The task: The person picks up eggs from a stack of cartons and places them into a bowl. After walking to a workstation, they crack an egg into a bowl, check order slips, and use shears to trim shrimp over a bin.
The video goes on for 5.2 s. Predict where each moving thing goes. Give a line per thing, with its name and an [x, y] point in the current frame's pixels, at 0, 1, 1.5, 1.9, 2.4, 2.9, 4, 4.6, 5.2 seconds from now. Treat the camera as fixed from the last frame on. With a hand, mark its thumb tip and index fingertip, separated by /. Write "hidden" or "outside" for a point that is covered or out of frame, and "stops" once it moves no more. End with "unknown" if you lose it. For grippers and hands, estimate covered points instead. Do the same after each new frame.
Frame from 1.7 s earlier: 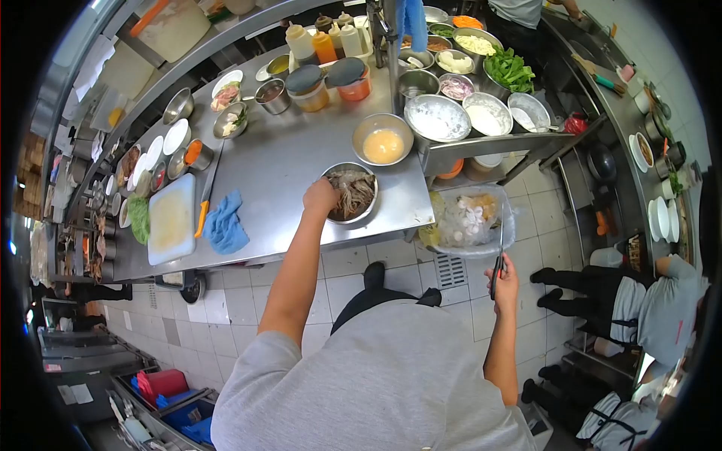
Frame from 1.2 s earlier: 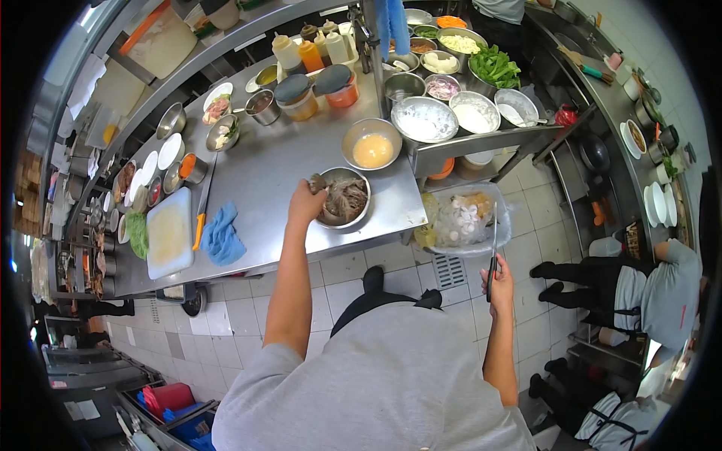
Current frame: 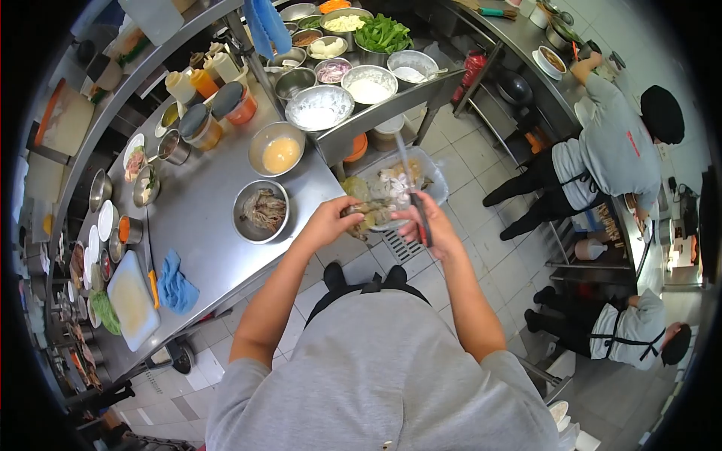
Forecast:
black-handled kitchen shears: [414, 195] [420, 225] [416, 220] [417, 227] [410, 239] [417, 231] [395, 233] [424, 231] [406, 222]
raw shrimp: [368, 209] [365, 199] [359, 200] [358, 204] [367, 221] [360, 199] [355, 200] [362, 196] [342, 201]
left hand: [360, 219]/[360, 209] [363, 206]/[356, 199] [360, 209]/[360, 198] [360, 213]/[362, 203] [371, 225]/[373, 223] [368, 200]/[362, 193] [363, 199]/[352, 192] [359, 203]/[355, 194] [345, 208]/[347, 198]
right hand: [407, 210]/[409, 193] [433, 246]/[432, 223] [420, 251]/[429, 220] [423, 256]/[428, 225] [415, 259]/[418, 243] [419, 262]/[427, 238] [397, 260]/[407, 237] [424, 256]/[442, 232] [426, 245]/[425, 216]

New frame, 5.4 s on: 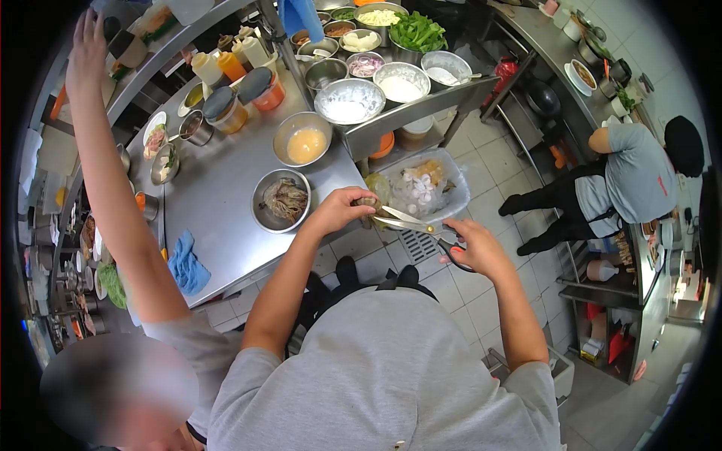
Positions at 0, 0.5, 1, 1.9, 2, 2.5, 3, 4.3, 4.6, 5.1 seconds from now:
black-handled kitchen shears: [429, 229] [439, 241] [434, 244] [441, 249] [442, 254] [439, 256] [426, 243] [419, 249] [425, 239] [424, 250]
raw shrimp: [368, 203] [384, 212] [391, 220] [399, 216] [399, 218] [394, 224] [376, 215] [365, 231] [369, 212] [362, 228]
left hand: [372, 211]/[376, 200] [384, 222]/[394, 209] [390, 228]/[401, 215] [397, 218]/[406, 209] [400, 221]/[409, 214] [395, 229]/[406, 220] [377, 220]/[386, 208] [378, 239]/[386, 230] [379, 211]/[389, 202] [373, 229]/[378, 218]
right hand: [451, 253]/[448, 222] [458, 266]/[440, 253] [447, 268]/[435, 256] [466, 284]/[437, 262] [464, 286]/[436, 264] [453, 284]/[438, 267] [446, 276]/[427, 257] [437, 279]/[422, 266] [440, 271]/[425, 254] [441, 283]/[425, 262]

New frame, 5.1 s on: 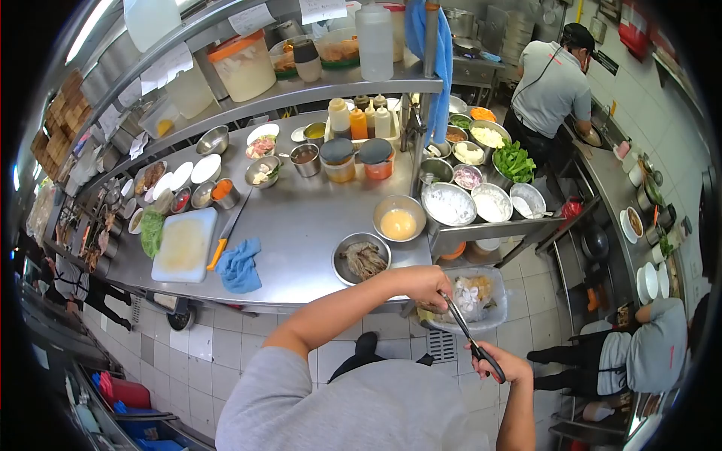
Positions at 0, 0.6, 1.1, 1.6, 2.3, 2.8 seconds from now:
black-handled kitchen shears: [470, 339] [480, 341] [487, 315] [479, 309] [485, 302] [475, 301]
raw shrimp: [434, 307] [436, 309] [460, 327] [455, 320] [468, 311] [463, 308]
left hand: [443, 310]/[449, 303] [441, 310]/[444, 305] [466, 320]/[469, 320] [458, 309]/[462, 312] [465, 303]/[458, 293] [463, 305]/[463, 307]
right hand: [475, 368]/[466, 350] [478, 363]/[477, 347] [468, 332]/[478, 313] [458, 328]/[471, 307] [467, 313]/[485, 297] [459, 311]/[474, 297]

